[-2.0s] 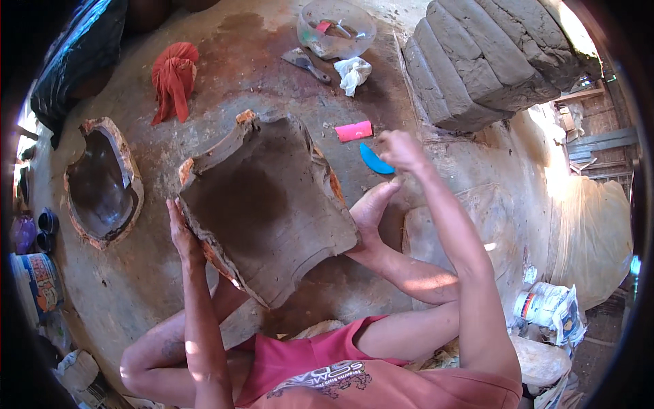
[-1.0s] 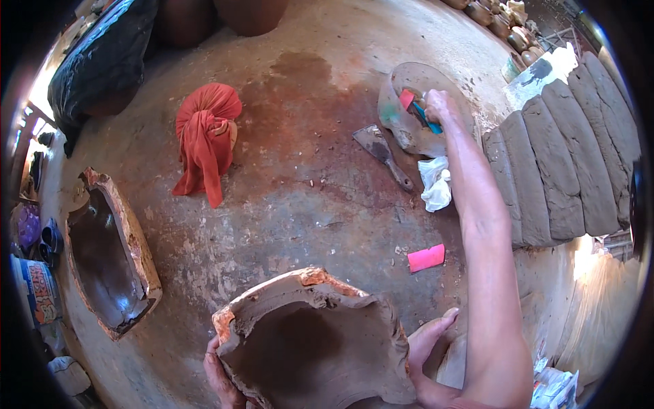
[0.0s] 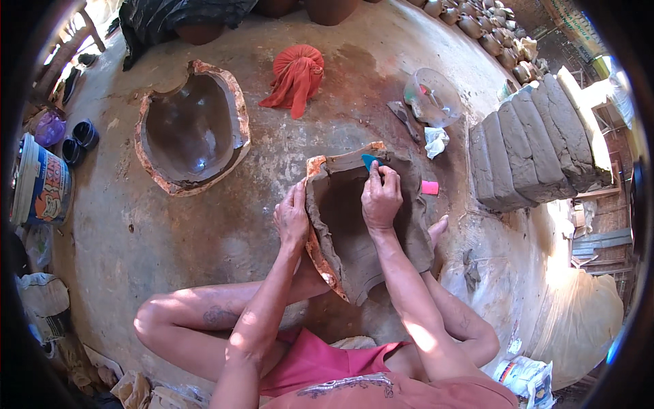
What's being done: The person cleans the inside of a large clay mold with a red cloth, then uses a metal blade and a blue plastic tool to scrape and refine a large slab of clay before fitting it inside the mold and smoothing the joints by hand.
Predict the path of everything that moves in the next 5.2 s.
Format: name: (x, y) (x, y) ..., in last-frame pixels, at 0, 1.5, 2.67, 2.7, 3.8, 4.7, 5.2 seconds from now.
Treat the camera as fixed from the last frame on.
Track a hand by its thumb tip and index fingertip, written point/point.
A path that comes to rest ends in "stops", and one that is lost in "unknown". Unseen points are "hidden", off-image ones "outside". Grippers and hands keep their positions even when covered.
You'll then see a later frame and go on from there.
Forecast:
clay-lined plaster mold half: (358, 225) (355, 222) (361, 228) (363, 227) (388, 216) (383, 222) (381, 221)
blue plastic scraper: (370, 163) (365, 238) (349, 194) (349, 202) hidden (394, 239) (393, 191)
left hand: (297, 186)/(301, 181) (290, 171)/(301, 171) (309, 182)/(313, 168) (310, 181)/(314, 167) (362, 159)/(355, 150) (353, 157)/(347, 150) (339, 160)/(337, 153)
right hand: (374, 176)/(375, 161) (375, 246)/(370, 238) (366, 200)/(361, 192) (364, 207)/(359, 199) (402, 268)/(397, 261) (410, 241)/(408, 238) (410, 201)/(401, 191)

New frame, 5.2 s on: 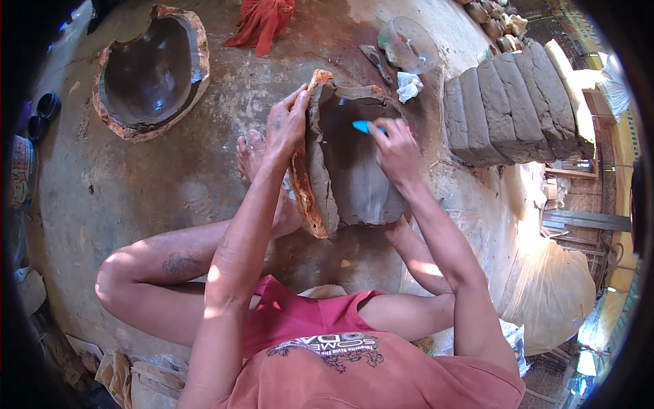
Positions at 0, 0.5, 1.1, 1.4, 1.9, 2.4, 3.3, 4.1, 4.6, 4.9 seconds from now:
clay-lined plaster mold half: (349, 158) (348, 156) (338, 162) (327, 160) (334, 164) (327, 165) (327, 163) (335, 166) (335, 166) (332, 161)
blue plastic scraper: (364, 127) (354, 211) (330, 210) (324, 141) (286, 159) (363, 203) (306, 109) (324, 234) (483, 200) (476, 230)
long strip of clay: hidden hidden hidden hidden hidden hidden (264, 150) (264, 170) (489, 179) (449, 230)
left hand: (305, 93)/(304, 87) (300, 95)/(300, 88) (263, 117)/(268, 106) (260, 114)/(266, 105) (268, 116)/(264, 107) (261, 112)/(263, 110) (287, 113)/(279, 97) (257, 111)/(243, 83) (460, 115)/(458, 65) (276, 113)/(268, 94)
right hand: (381, 140)/(372, 128) (371, 214)/(369, 213) (338, 215)/(337, 213) (326, 150)/(327, 148) (297, 160)/(288, 153) (361, 207)/(360, 198) (307, 106)/(303, 102) (331, 231)/(323, 227) (494, 205)/(497, 194) (485, 234)/(486, 231)

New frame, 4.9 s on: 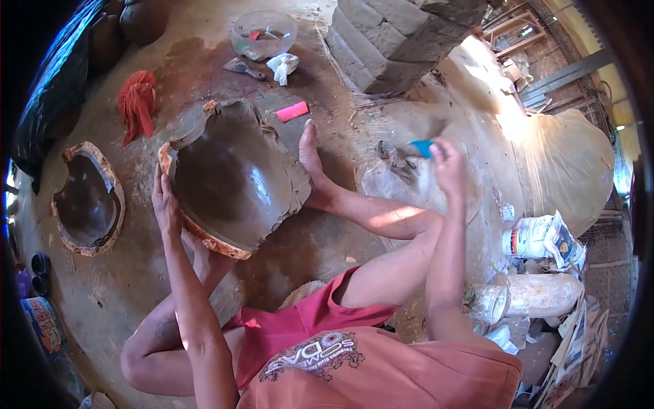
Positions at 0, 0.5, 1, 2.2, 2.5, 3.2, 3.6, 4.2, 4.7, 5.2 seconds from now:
clay-lined plaster mold half: (233, 179) (234, 184) (228, 183) (228, 183) (228, 183) (228, 183) (226, 175) (216, 171) stops
blue plastic scraper: (422, 148) (343, 140) (286, 156) (164, 200) (204, 145) (444, 155) (359, 128) (241, 224) (243, 216) (267, 186)
long strip of clay: hidden hidden (270, 124) (165, 87) (113, 152) (417, 174) hidden hidden hidden hidden
small clay trimming: hidden hidden hidden hidden hidden hidden hidden hidden (244, 233) (259, 227)
left hand: (170, 174)/(161, 163) (190, 236)/(167, 237) (264, 123)/(266, 98) (155, 56)/(163, 43) (68, 123)/(87, 79) (295, 238)/(305, 257) (211, 234)/(216, 228) (182, 232)/(186, 222) (244, 226)/(238, 226) (246, 233)/(245, 230)
right hand: (434, 147)/(435, 142) (348, 139)/(345, 138) (289, 148)/(283, 151) (161, 190)/(161, 196) (208, 135)/(196, 134) (447, 157)/(447, 164) (355, 135)/(356, 141) (236, 236)/(237, 232) (237, 231)/(234, 228) (259, 216)/(263, 212)

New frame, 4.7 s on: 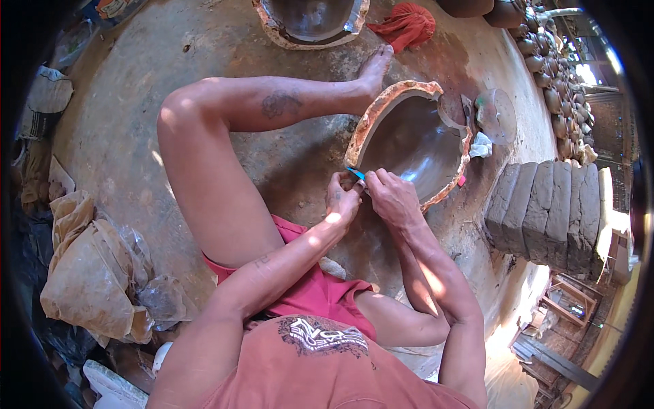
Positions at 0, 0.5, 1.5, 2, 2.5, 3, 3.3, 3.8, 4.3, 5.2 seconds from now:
clay-lined plaster mold half: (411, 141) (411, 141) (411, 141) (411, 141) (411, 141) (402, 149) (399, 160) (402, 151) (393, 142) (371, 59)
blue plastic scraper: (357, 174) (393, 184) (455, 204) stops
small clay trimming: (353, 186) (365, 198) (484, 235) (509, 318) hidden hidden hidden hidden hidden hidden
left hand: (362, 185)/(354, 177) (355, 188)/(353, 184) (493, 221)/(485, 223) (487, 43)/(468, 26) (314, 228)/(340, 212) (315, 175)/(309, 168) (339, 111)/(338, 109) (339, 109)/(349, 108) (285, 86)/(308, 110) (217, 47)/(222, 56)
right hand: (371, 186)/(373, 182) (388, 198)/(391, 199) (473, 254)/(488, 239) (497, 316)/(505, 315) (481, 198)/(493, 185) (459, 124)/(453, 131) (465, 194)/(451, 204) (454, 196)/(443, 184) (464, 163)/(461, 148) (432, 25)/(410, 38)

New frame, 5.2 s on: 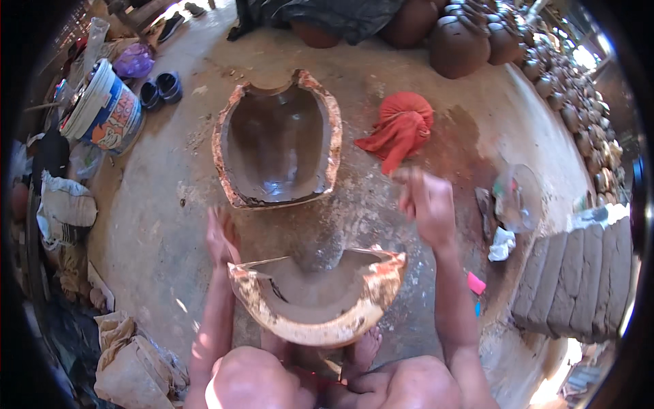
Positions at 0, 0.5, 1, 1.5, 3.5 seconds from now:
clay-lined plaster mold half: (317, 297) (317, 297) (317, 297) (317, 297) (321, 315)
clay-lined plaster mold half: (277, 141) (280, 148) (320, 167) (318, 198) (318, 216)
left hand: (205, 213)/(218, 208) (218, 129)/(234, 135) (199, 196)/(242, 175) (194, 247)/(229, 214) (208, 272)/(241, 211)
right hand: (411, 172)/(394, 181) (333, 106)/(337, 121) (417, 188)/(405, 176) (414, 198)/(385, 189) (438, 239)/(397, 211)

